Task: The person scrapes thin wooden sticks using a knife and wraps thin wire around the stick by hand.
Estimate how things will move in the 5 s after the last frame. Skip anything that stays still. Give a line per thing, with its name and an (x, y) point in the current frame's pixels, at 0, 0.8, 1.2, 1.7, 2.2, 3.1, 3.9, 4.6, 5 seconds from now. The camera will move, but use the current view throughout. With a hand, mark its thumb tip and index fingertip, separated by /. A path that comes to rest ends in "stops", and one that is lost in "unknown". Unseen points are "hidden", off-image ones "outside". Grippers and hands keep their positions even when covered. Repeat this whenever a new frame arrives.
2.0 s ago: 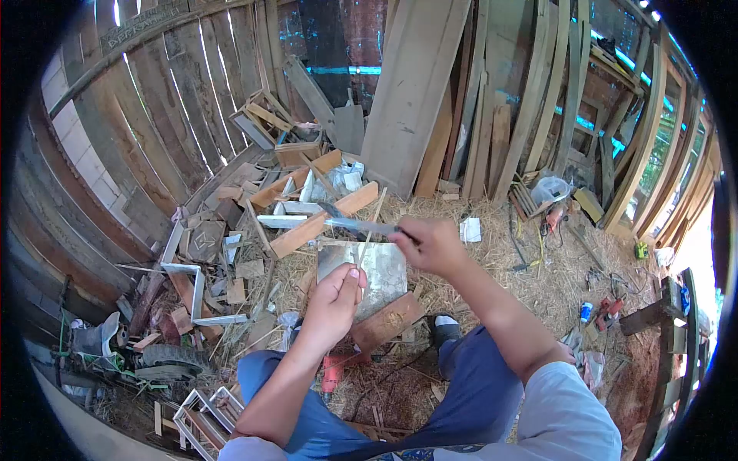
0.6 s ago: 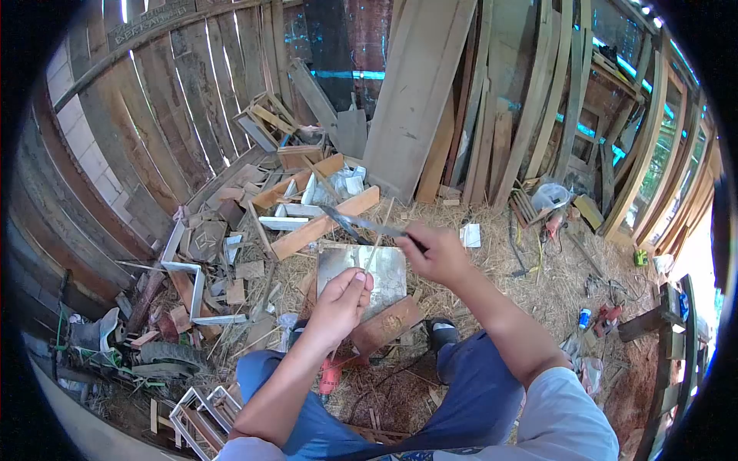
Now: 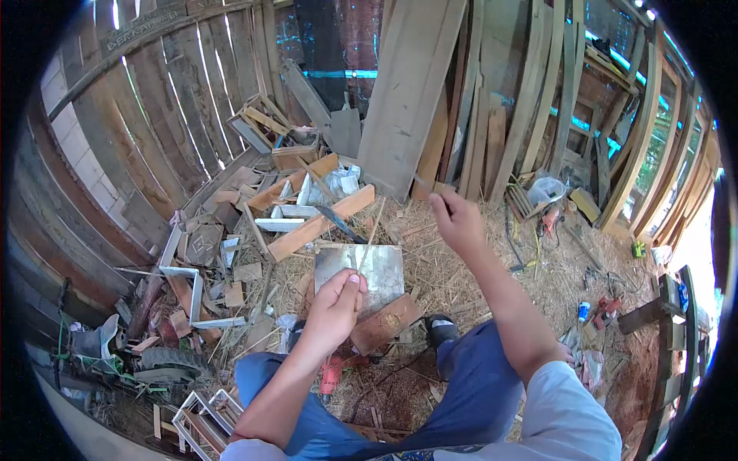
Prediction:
knife with black handle: (424, 184) (415, 188) (358, 248) (401, 216) (427, 185) (407, 192) (365, 253) (395, 205) (366, 254)
thin wooden stick: (371, 237) (380, 239) (372, 236) (367, 239) (386, 244) (389, 249) (379, 234) (374, 245) (380, 234)
left hand: (356, 275)/(366, 288) (360, 278)/(371, 288) (354, 277)/(364, 286) (351, 278)/(362, 290) (364, 286)/(373, 298) (371, 280)/(378, 294) (361, 274)/(371, 278) (360, 280)/(363, 283) (360, 280)/(366, 286)
right hand: (432, 200)/(439, 206) (424, 203)/(434, 206) (381, 256)/(395, 254) (407, 228)/(417, 232) (430, 201)/(440, 210) (394, 226)/(395, 227) (386, 263)/(392, 256) (403, 225)/(413, 225) (389, 259)/(395, 254)

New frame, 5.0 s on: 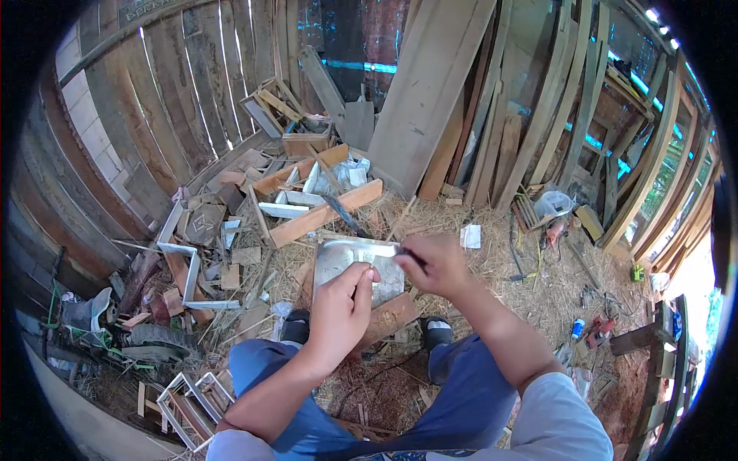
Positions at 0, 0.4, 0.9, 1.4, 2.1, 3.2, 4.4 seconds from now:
knife with black handle: (376, 249) (447, 182) (415, 205) (370, 254) (364, 262) (409, 198) (423, 193)
left hand: (369, 275)/(373, 282) (377, 282)/(386, 294) (371, 282)/(378, 297) stops
right hand: (399, 257)/(405, 252) (453, 201)/(453, 204) (426, 218)/(434, 218) (391, 263)/(409, 259) (390, 269)/(404, 266) (413, 221)/(426, 223) (435, 214)/(441, 219)

